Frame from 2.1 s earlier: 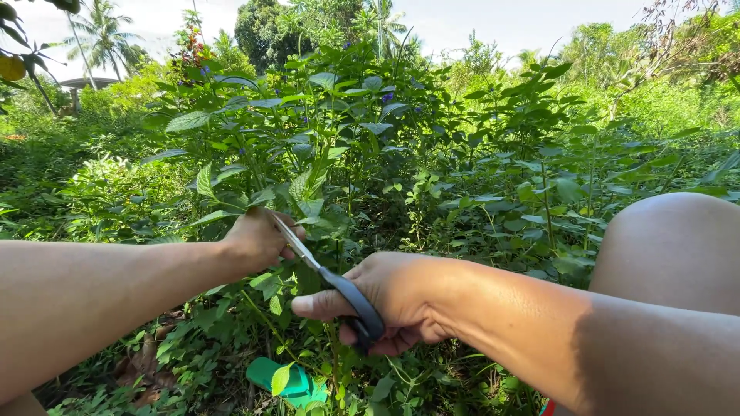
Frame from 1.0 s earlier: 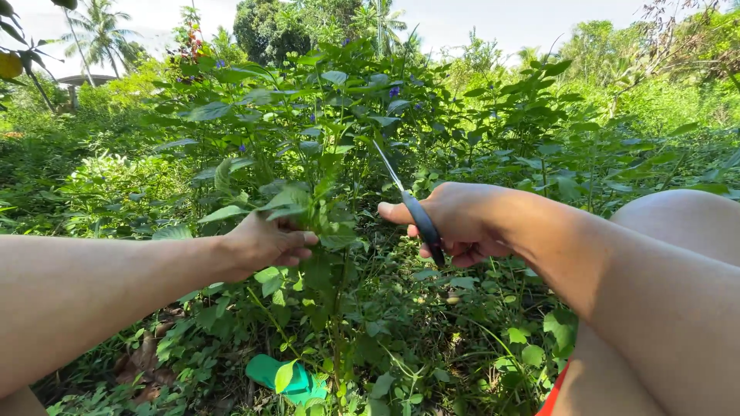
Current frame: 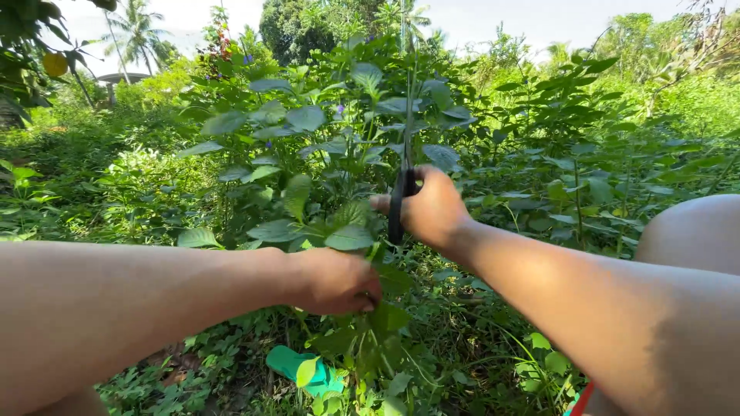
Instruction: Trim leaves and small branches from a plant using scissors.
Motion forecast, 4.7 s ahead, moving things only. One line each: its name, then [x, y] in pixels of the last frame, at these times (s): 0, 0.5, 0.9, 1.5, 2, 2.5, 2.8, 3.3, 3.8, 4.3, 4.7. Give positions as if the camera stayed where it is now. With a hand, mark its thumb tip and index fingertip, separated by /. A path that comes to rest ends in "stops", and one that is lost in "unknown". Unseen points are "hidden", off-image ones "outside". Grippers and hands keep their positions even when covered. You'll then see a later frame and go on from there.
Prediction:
black-handled scissors: [405, 173] [407, 254] [397, 262] [393, 269] [413, 154] [297, 287] [429, 215] [434, 257] [422, 107] [405, 167] [357, 217]
bunch of leafy cuttings: [347, 260] [431, 243] [440, 230] [427, 234] [381, 187] hidden hidden hidden hidden hidden hidden
leafy plant branch: [335, 121] [335, 121] [290, 164] [277, 152] [260, 153] [279, 134] [280, 161] [280, 186] [261, 170] [255, 149] [249, 144]
left hand: [367, 312]/[368, 310] [405, 322]/[407, 319] [340, 216]/[341, 224] [326, 198]/[330, 194] [319, 176]/[319, 182] [286, 163]/[287, 175] [327, 189]/[322, 200] [338, 230]/[328, 232] [318, 197]/[319, 200] [301, 179]/[302, 184] [298, 175]/[297, 179]
right hand: [371, 198]/[402, 180] [392, 302]/[396, 302] [407, 309]/[405, 307] [397, 272]/[404, 280] [397, 140]/[375, 162] [291, 336]/[310, 338] [424, 218]/[421, 224] [424, 251]/[429, 261] [425, 69]/[405, 134] [387, 134]/[389, 196] [336, 194]/[329, 259]

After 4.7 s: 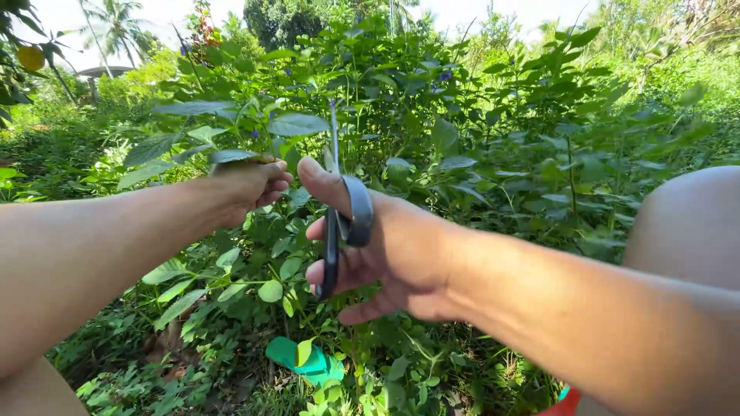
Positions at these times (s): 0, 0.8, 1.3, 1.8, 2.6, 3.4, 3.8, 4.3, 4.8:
black-handled scissors: [339, 199] [342, 209] [338, 209] [332, 209] [337, 207] [340, 215] [336, 210] [342, 193] [339, 196]
left hand: [283, 163]/[283, 167] [284, 164]/[285, 167] [286, 166]/[287, 169] [291, 167]/[295, 173] [300, 175]/[299, 182] [292, 171]/[292, 174] stops
right hand: [313, 175]/[313, 244] [305, 213]/[337, 248] [303, 210]/[323, 251] [302, 207]/[328, 253] [303, 199]/[329, 247] [303, 211]/[327, 251] [304, 200]/[329, 251] [314, 184]/[334, 240] [316, 187]/[337, 247]

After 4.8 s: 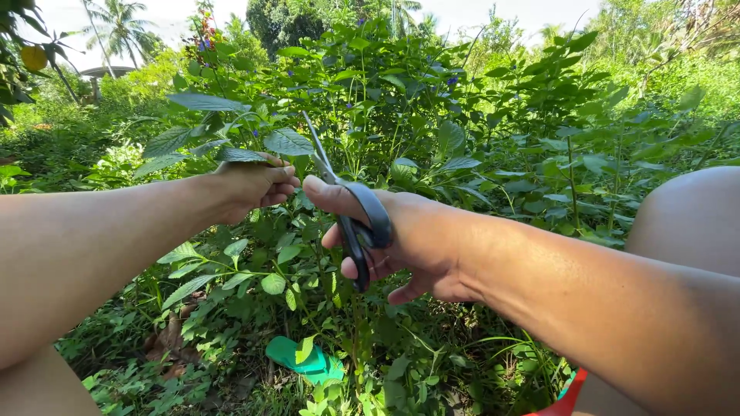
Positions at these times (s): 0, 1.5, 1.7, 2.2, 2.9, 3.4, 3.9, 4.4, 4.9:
black-handled scissors: [343, 196] [353, 199] [340, 206] [349, 210] [335, 202] [330, 225] [361, 196] [357, 207] [342, 212]
left hand: [293, 169]/[295, 175] [297, 171]/[296, 177] [295, 170]/[295, 178] [310, 189]/[305, 197] [292, 178]/[293, 182] [293, 175]/[296, 185] [296, 185]/[301, 193] [296, 185]/[302, 188] [300, 179]/[298, 183]
right hand: [320, 187]/[340, 247] [321, 183]/[340, 245] [315, 190]/[331, 257] [313, 212]/[343, 253] [322, 200]/[335, 265] [331, 242]/[348, 282] [369, 202]/[372, 248] [355, 216]/[374, 263] [338, 224]/[357, 270]

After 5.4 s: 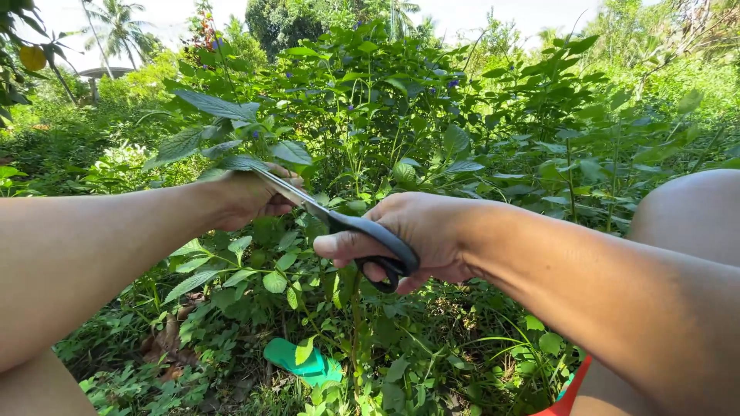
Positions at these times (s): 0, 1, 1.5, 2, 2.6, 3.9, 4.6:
black-handled scissors: [331, 220] [335, 215] [326, 221] [349, 203] [367, 204] [350, 200] [346, 204]
right hand: [323, 242]/[351, 269] [310, 219]/[332, 270] [306, 230]/[330, 282] [347, 207]/[362, 264] [374, 220]/[383, 264] [340, 208]/[358, 263] [339, 210]/[357, 263]

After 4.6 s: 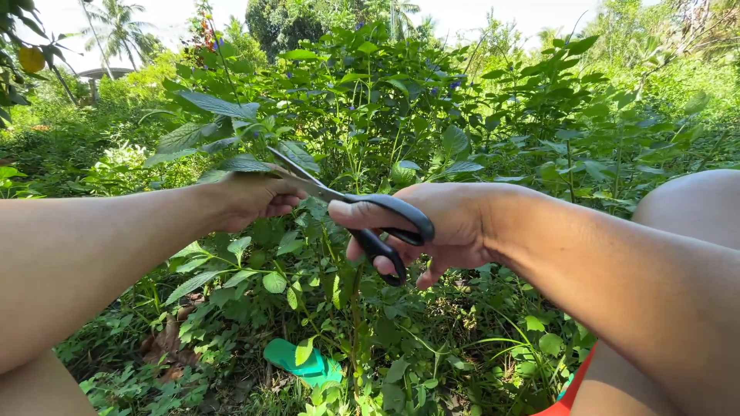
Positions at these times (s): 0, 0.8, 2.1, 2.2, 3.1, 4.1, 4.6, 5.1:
right hand: [340, 210]/[358, 263] [331, 214]/[359, 262] [324, 197]/[342, 253] [320, 208]/[350, 249] [310, 219]/[338, 258] [309, 232]/[352, 262] [309, 229]/[347, 261] [330, 197]/[342, 256]

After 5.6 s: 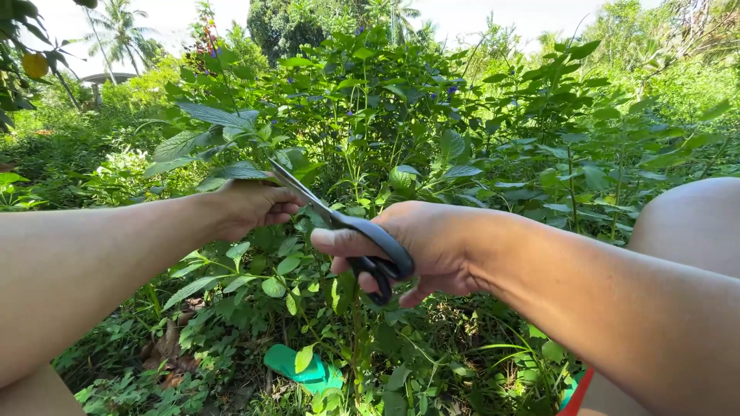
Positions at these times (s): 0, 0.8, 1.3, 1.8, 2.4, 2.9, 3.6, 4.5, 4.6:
black-handled scissors: [340, 223] [343, 208] [343, 220] [339, 217] [351, 210] [350, 211] [343, 215] [347, 222] [347, 225]
left hand: [297, 194]/[301, 199] [298, 194]/[306, 198] [306, 203]/[310, 203] [309, 203]/[308, 202] [305, 197]/[308, 201] [303, 194]/[305, 200] stops
right hand: [317, 240]/[349, 272] [339, 209]/[348, 262] [337, 221]/[348, 281] [337, 213]/[347, 276] [352, 211]/[360, 267] [347, 226]/[358, 261] [334, 221]/[349, 275] [327, 234]/[353, 272] [324, 250]/[366, 271]

